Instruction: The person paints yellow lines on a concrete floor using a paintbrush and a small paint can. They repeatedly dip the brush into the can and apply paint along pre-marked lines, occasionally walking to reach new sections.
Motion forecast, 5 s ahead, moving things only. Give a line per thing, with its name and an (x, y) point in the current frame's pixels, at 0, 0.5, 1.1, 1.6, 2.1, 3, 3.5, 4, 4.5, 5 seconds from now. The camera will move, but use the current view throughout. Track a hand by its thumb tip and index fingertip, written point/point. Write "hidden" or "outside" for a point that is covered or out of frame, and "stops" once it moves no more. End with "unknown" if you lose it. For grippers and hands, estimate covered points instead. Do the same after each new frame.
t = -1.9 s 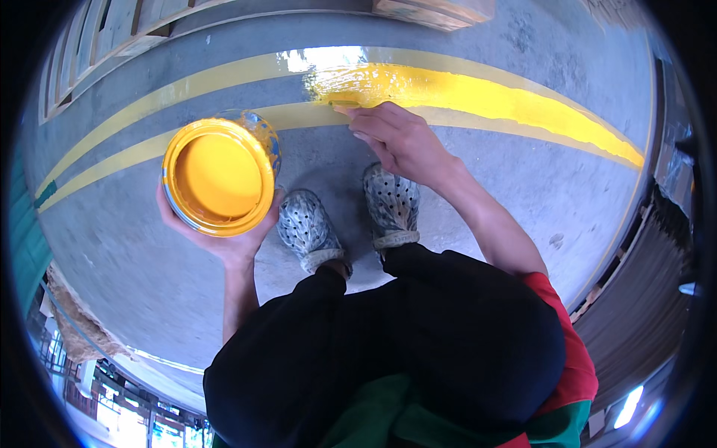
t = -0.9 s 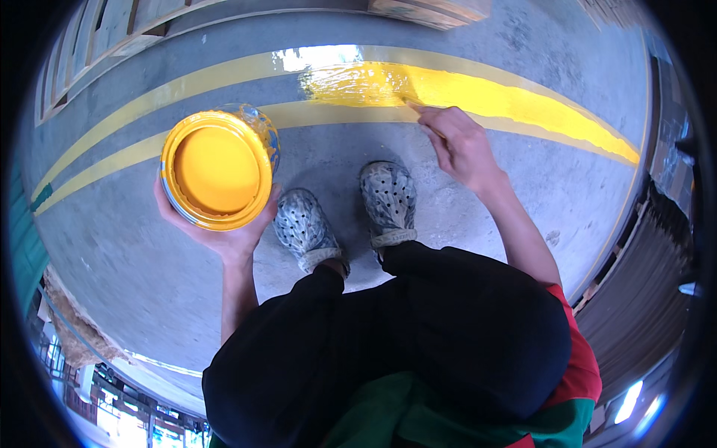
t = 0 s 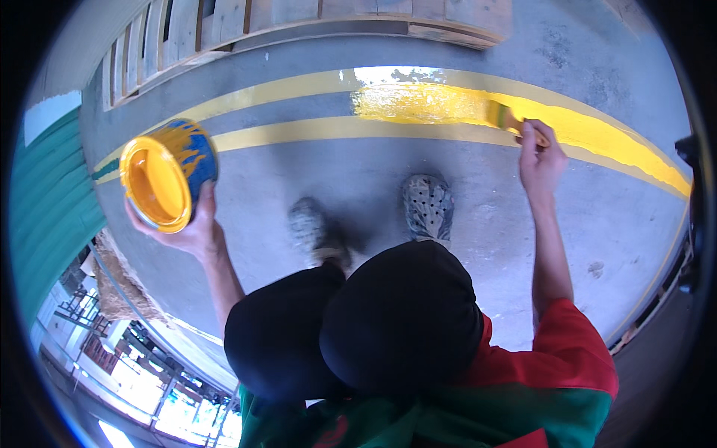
open can of yellow paint: (169, 176) (125, 154) (166, 168) (211, 152) (244, 141) (220, 154) (193, 167) (186, 170) (184, 170) (178, 175)
paintbrush with orange handle: (514, 122) (331, 113) (408, 109) (259, 116) (237, 141) (354, 110) (410, 112) (250, 131) (389, 112) (274, 118)
left hand: (206, 180)/(126, 193) (143, 161)/(104, 164) (189, 185)/(135, 162) (235, 175)/(183, 136) (267, 170)/(217, 118) (244, 176)/(191, 142) (218, 185)/(165, 163) (210, 187)/(158, 167) (209, 185)/(155, 169) (203, 189)/(150, 175)
right hand: (523, 124)/(525, 119) (328, 127)/(326, 121) (411, 114)/(413, 108) (274, 125)/(277, 108) (244, 139)/(249, 127) (361, 121)/(360, 114) (422, 114)/(428, 109) (251, 135)/(253, 127) (394, 116)/(397, 111) (283, 122)/(290, 115)

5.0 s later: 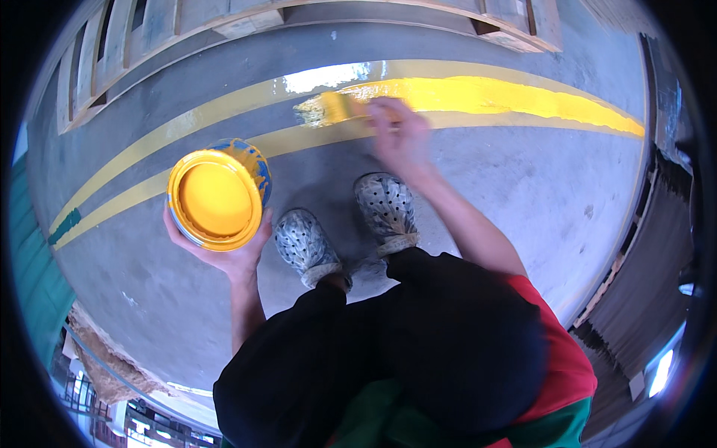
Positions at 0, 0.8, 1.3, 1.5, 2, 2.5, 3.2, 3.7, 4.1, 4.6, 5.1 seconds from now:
open can of yellow paint: (220, 195) (143, 218) (67, 258) (78, 237) (103, 228) (116, 226) (136, 224) (135, 229) (157, 223) (160, 218) (159, 201)
paintbrush with orange handle: (354, 108) (318, 108) (377, 95) (269, 131) (324, 107) (413, 102) (323, 106) (300, 108) (262, 117) (253, 115) (143, 214)
left hand: (267, 211)/(165, 204) (187, 221)/(99, 243) (88, 263)/(49, 278) (96, 242)/(56, 253) (131, 243)/(75, 233) unknown
right hand: (374, 111)/(374, 104) (329, 108)/(328, 102) (378, 115)/(374, 104) (279, 152)/(277, 140) (331, 122)/(325, 113) (417, 100)/(421, 95) (317, 102)/(321, 96) (300, 106)/(309, 99) (269, 118)/(277, 106) (272, 107)/(277, 99) (140, 213)/(138, 199)

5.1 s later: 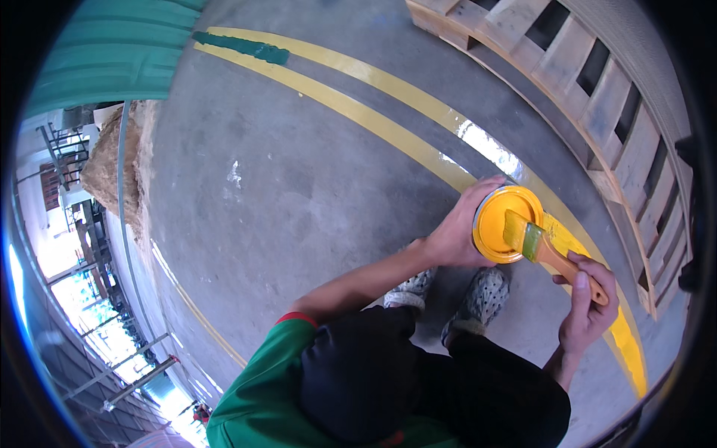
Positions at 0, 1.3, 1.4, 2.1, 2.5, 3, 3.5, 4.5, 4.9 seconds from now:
open can of yellow paint: (506, 223) (486, 197) (481, 195) (452, 196) (451, 189) (446, 184) (448, 183) (436, 183) (416, 188)
paintbrush with orange handle: (550, 254) (587, 280) (589, 282) (586, 286) (560, 242) (594, 300) (565, 261) (560, 243) (508, 196)
left hand: (501, 262)/(502, 187) (489, 231)/(473, 159) (485, 231)/(464, 158) (458, 232)/(425, 158) (459, 225)/(419, 151) (455, 217)/(417, 148) (456, 216)/(419, 148) (451, 220)/(395, 146) (437, 225)/(371, 155)
right hand: (582, 276)/(581, 262) (593, 284)/(593, 281) (593, 285)/(594, 283) (593, 292)/(593, 290) (549, 258)/(554, 254) (600, 307)/(599, 305) (559, 277)/(565, 269) (552, 253)/(555, 249) (514, 207)/(515, 201)

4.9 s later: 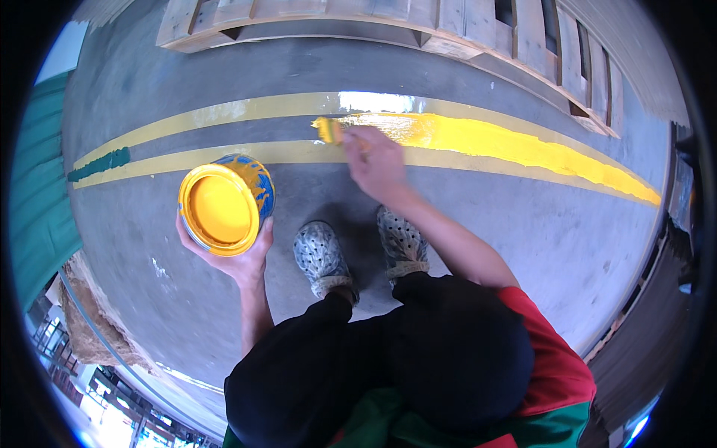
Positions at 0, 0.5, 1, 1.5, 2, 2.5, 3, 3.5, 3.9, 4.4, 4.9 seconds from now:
open can of yellow paint: (226, 205) (236, 200) (175, 247) (171, 226) (129, 205) (156, 165) (166, 159) (223, 139) (247, 132) (257, 129) (231, 133)
paintbrush with orange handle: (339, 136) (414, 144) (310, 110) (277, 64) outside (106, 179) (161, 147) (294, 137) (312, 137) (324, 136) (383, 139)
left hand: (269, 219)/(177, 210) (286, 216)/(190, 208) (216, 238)/(151, 251) (216, 220)/(150, 237) (174, 208)/(100, 214) (195, 194)/(124, 150) (194, 199)/(141, 129) (247, 173)/(198, 111) (265, 167)/(223, 102) (273, 163)/(234, 99) (253, 160)/(206, 109)
right hand: (352, 141)/(352, 134) (423, 151)/(422, 143) (300, 92)/(309, 88) (304, 30)/(297, 34) outside (93, 168)/(99, 150) (148, 120)/(167, 102) (338, 128)/(327, 118) (359, 132)/(347, 123) (372, 133)/(360, 125) (417, 143)/(416, 140)

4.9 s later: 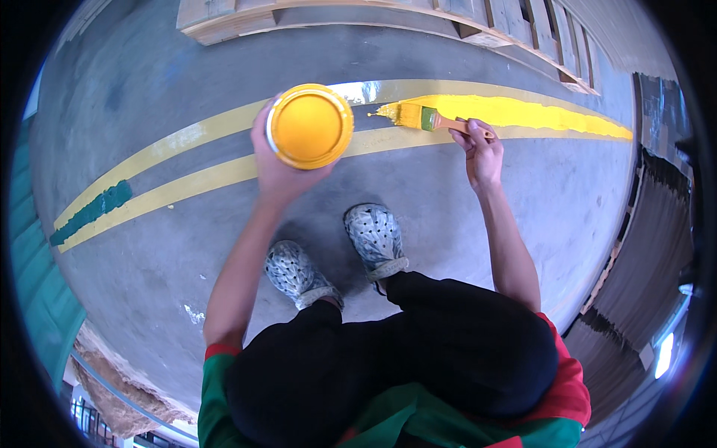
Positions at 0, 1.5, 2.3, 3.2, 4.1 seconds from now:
open can of yellow paint: (309, 127) (200, 237) (183, 245) (187, 241) (190, 240)
paintbrush with orange handle: (441, 121) (309, 138) (305, 140) (439, 126) (388, 137)
left hand: (337, 155)/(272, 101) (243, 253)/(147, 246) (223, 257)/(134, 256) (225, 253)/(138, 254) (229, 252)/(138, 252)
right hand: (477, 122)/(470, 119) (318, 137)/(320, 131) (314, 148)/(316, 139) (436, 130)/(437, 123) (396, 148)/(397, 138)

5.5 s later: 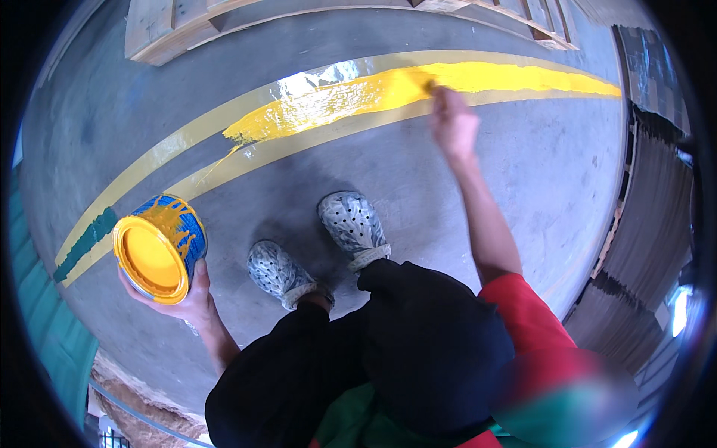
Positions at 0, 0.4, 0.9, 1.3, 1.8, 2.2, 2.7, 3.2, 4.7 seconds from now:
open can of yellow paint: (160, 248) (156, 257) (129, 298) (92, 344) (84, 290) (80, 282) (80, 290) (84, 310) (83, 297)
paintbrush with orange handle: (435, 90) (318, 121) (283, 114) (223, 145) (290, 116) (192, 164) (148, 199) (116, 232) (127, 226)
left hand: (196, 257)/(119, 264) (190, 263)/(116, 274) (158, 299)/(103, 323) (107, 338)/(79, 364) (101, 291)/(69, 302) (102, 291)/(61, 286) (96, 294)/(65, 298) (99, 312)/(73, 323) (103, 301)/(69, 307)
right hand: (434, 101)/(434, 95) (323, 124)/(321, 114) (280, 138)/(278, 135) (231, 143)/(230, 135) (286, 113)/(294, 104) (187, 167)/(195, 158) (151, 199)/(150, 193) (117, 225)/(118, 221) (133, 229)/(130, 223)

